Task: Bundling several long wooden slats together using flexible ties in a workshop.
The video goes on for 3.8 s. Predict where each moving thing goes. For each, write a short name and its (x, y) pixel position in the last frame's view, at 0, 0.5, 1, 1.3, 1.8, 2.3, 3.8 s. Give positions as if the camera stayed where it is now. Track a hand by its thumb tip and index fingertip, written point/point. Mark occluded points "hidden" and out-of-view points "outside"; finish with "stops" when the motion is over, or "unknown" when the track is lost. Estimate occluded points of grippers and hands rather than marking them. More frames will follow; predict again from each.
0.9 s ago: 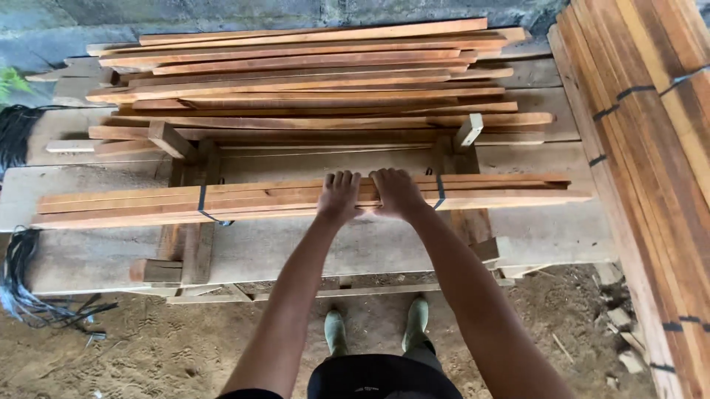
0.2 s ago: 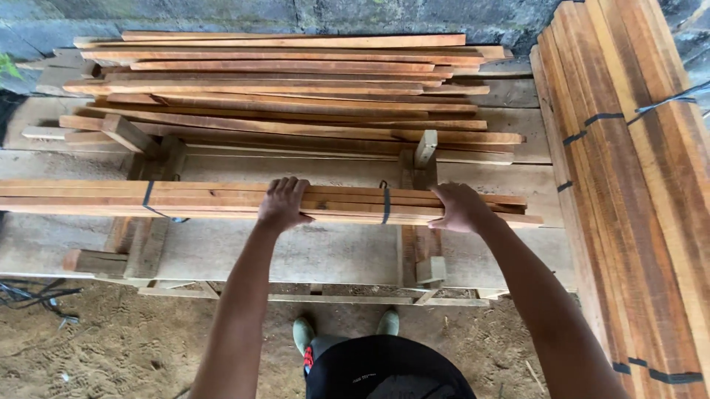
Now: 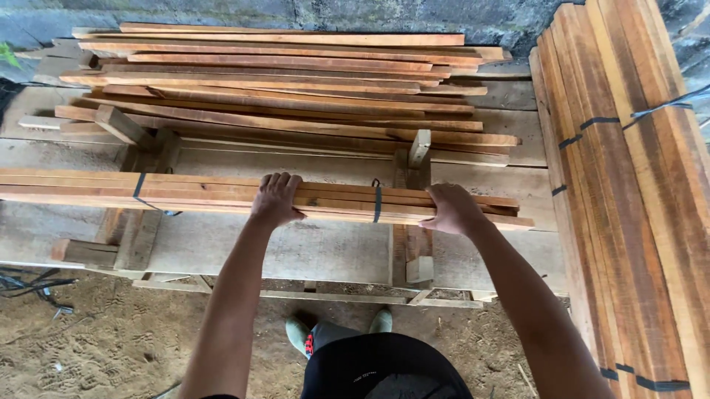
left hand: (298, 219)/(297, 183) (345, 222)/(338, 188) (347, 222)/(338, 188) (348, 223)/(339, 190) (344, 222)/(342, 189) (286, 220)/(289, 185) (190, 216)/(181, 180)
right hand: (422, 226)/(427, 191) (418, 227)/(430, 197) (418, 227)/(431, 198) (415, 227)/(427, 194) (353, 228)/(356, 187) (331, 225)/(345, 194) (268, 221)/(281, 189)

